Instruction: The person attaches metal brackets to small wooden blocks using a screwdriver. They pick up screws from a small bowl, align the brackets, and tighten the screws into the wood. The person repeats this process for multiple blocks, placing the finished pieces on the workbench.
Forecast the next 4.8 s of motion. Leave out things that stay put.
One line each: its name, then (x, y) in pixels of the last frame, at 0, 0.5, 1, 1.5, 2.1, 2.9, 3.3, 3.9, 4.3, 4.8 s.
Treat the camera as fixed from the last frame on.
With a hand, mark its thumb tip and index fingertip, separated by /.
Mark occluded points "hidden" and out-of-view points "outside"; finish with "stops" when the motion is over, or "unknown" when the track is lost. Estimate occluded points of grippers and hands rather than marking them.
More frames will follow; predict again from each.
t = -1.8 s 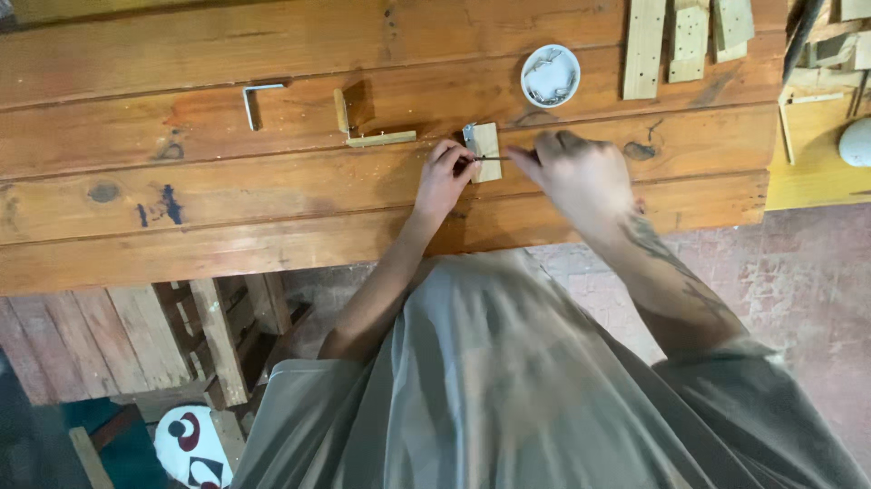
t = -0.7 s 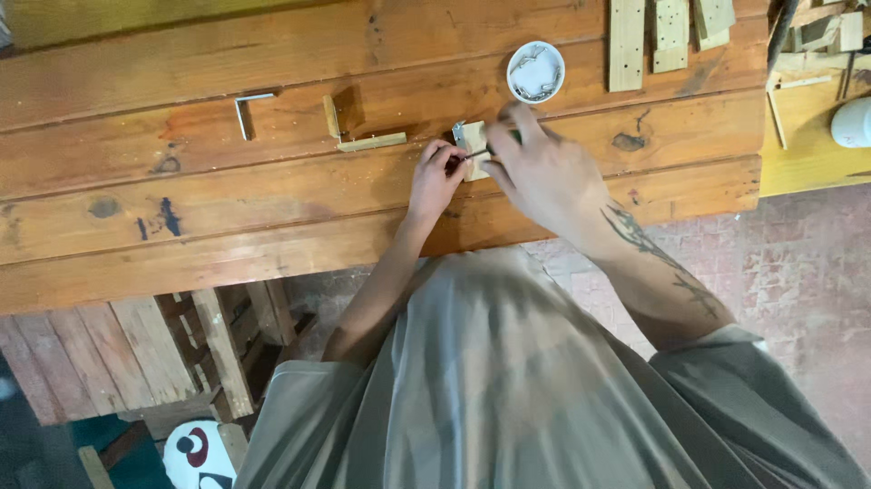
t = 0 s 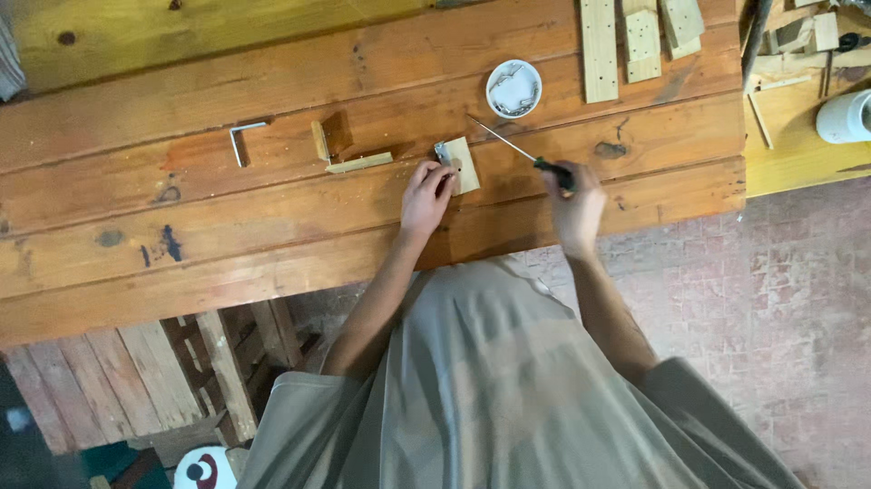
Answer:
screwdriver with black and green handle: (532, 159) (496, 144) (496, 144) (496, 144) (496, 144) (496, 144) (496, 144) (496, 144) (502, 133) (437, 127)
left hand: (452, 175)/(453, 171) (455, 179)/(442, 166) (471, 201)/(429, 132) (471, 200)/(441, 133) (469, 198)/(439, 134) (469, 199)/(436, 134) (442, 164)/(440, 149) (439, 155)/(441, 149) stops
right hand: (547, 169)/(559, 163) (529, 99)/(524, 98) (542, 94)/(533, 94) (500, 119)/(497, 114) (454, 152)/(455, 144) (444, 149)/(445, 145) (444, 150)/(446, 147) (516, 143)/(531, 134) (550, 163)/(562, 137) (477, 140)/(497, 114)

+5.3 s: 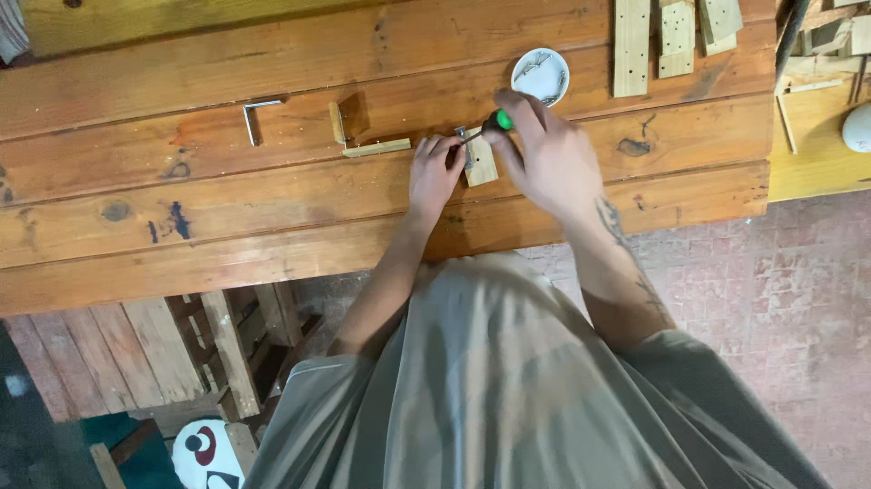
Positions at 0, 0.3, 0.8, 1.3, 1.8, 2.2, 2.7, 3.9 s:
screwdriver with black and green handle: (489, 126) (501, 136) (493, 139) (484, 144) (485, 143) (468, 142) (473, 135) (484, 133)
small wooden block with metal bracket: (478, 156) (479, 158) (479, 159) (479, 159) (479, 162) (476, 175) (480, 172) (480, 160)
right hand: (489, 130)/(500, 106) (471, 131)/(495, 113) (477, 138)/(503, 131) (478, 144)/(495, 134) (477, 145)/(491, 141) (473, 153)/(466, 152) (480, 133)/(485, 129) (485, 134)/(489, 109)

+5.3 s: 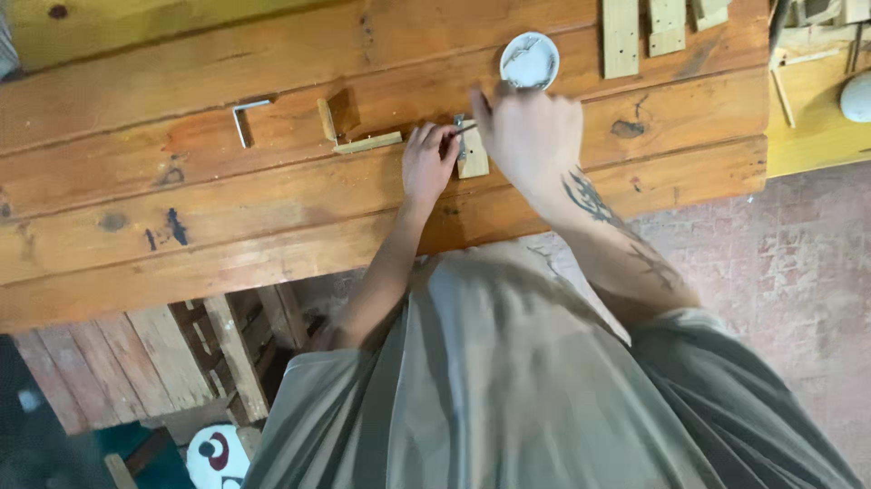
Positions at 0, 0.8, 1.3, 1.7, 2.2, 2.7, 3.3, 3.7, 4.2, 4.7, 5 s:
screwdriver with black and green handle: (471, 126) (570, 142) (582, 120) stops
small wooden block with metal bracket: (471, 149) (474, 146) (471, 145) (472, 146) (472, 168) (477, 185) (476, 187) (476, 187) (476, 187) (468, 190) (444, 198)
long wooden block with drilled holes: (621, 34) (621, 34) (621, 34) (621, 34) (621, 34) (624, 9) (527, 83) (481, 147) stops
left hand: (458, 138)/(454, 134) (460, 149)/(455, 127) (470, 178)/(446, 132) (465, 177)/(452, 143) (455, 193)/(455, 145) (467, 208)/(460, 171) (449, 173)/(431, 141) (445, 171)/(439, 159) (450, 183)/(440, 164) (460, 214)/(446, 174) (448, 225)/(426, 186)
right hand: (484, 86)/(515, 121) (588, 160)/(602, 151) (474, 129)/(470, 112) (480, 128)/(476, 118) (498, 167)/(502, 164) (606, 63)/(633, 54) (561, 125)/(581, 113) (528, 155)/(524, 131) (522, 160)/(524, 141) (502, 177)/(501, 173) (481, 168)/(477, 164)

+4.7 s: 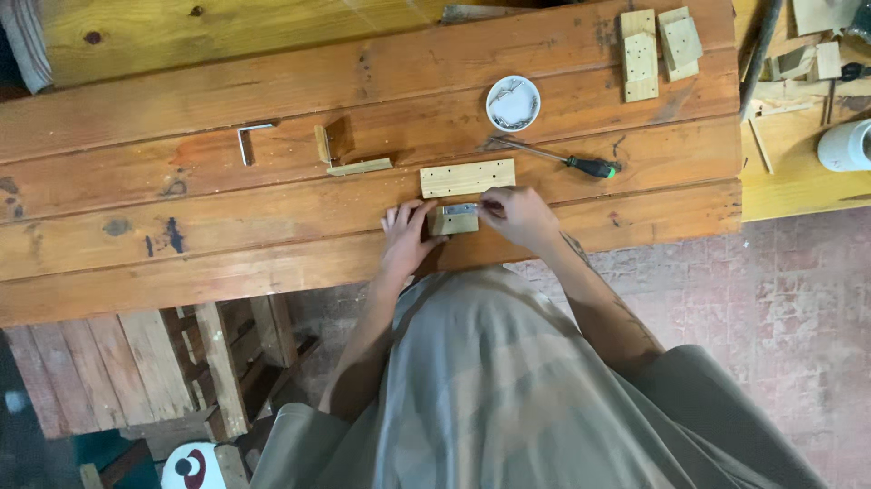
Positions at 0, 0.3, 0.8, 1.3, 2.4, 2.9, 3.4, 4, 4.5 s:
small wooden block with metal bracket: (453, 219) (428, 224) (425, 185) (413, 170) (438, 140) stops
long wooden block with drilled holes: (468, 178) (468, 178) (466, 179) (442, 189) (442, 197) stops
left hand: (446, 240)/(434, 203) (431, 251)/(412, 212) (428, 210)/(414, 170) (431, 204)/(420, 189) (445, 176)/(443, 155) stops
right hand: (485, 207)/(484, 204) (464, 198)/(460, 194) (455, 174)/(453, 166) (451, 173)/(450, 169) (453, 164)/(454, 157) (453, 166)/(452, 156) (452, 165)/(451, 156) (452, 164)/(450, 156) (514, 91)/(512, 88)

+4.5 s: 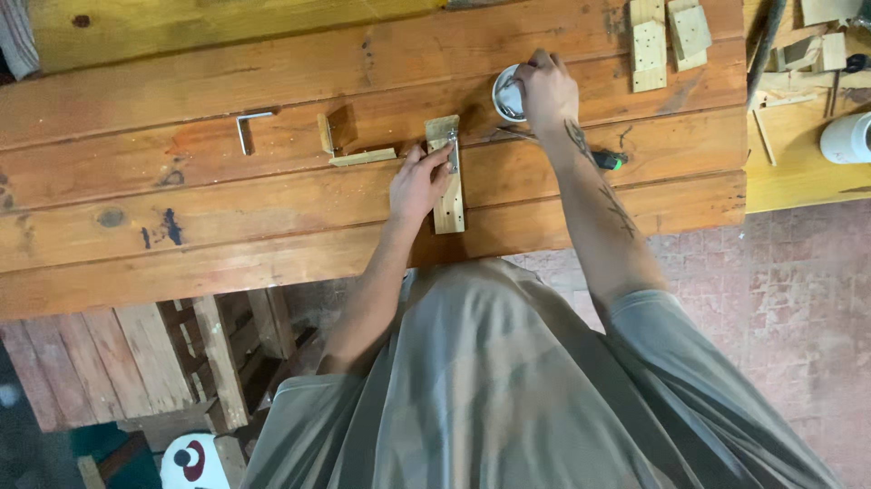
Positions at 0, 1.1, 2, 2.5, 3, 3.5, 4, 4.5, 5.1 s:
screwdriver with black and green handle: (599, 158) (599, 158) (599, 158) (567, 147) (508, 146) (459, 157) (454, 156) (455, 159) (450, 167)
left hand: (447, 164)/(450, 145) (446, 167)/(451, 147) (453, 175)/(454, 166) stops
right hand: (520, 80)/(519, 77) (458, 168)/(458, 162) (464, 166)/(470, 159) (587, 175)/(602, 155) (506, 152)/(523, 124) (473, 161)/(493, 139) (466, 164)/(486, 142) (471, 166)/(491, 145) (472, 171)/(490, 152)

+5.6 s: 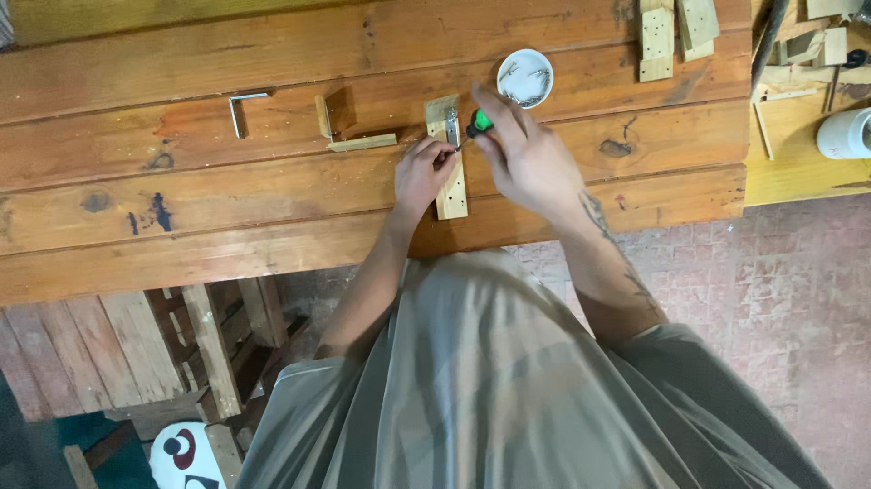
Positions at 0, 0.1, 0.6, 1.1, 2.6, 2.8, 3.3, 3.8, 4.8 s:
screwdriver with black and green handle: (474, 129) (474, 130) (473, 130) (474, 131) (463, 117) (465, 139) (459, 124) (489, 138) (520, 147)
right hand: (483, 138)/(477, 98) (486, 135)/(481, 98) (474, 134)/(468, 111) (458, 129)/(476, 110) (471, 132)/(462, 107) (487, 147)/(471, 152) (477, 141)/(448, 121) (490, 122)/(515, 135) (541, 72)/(540, 68)

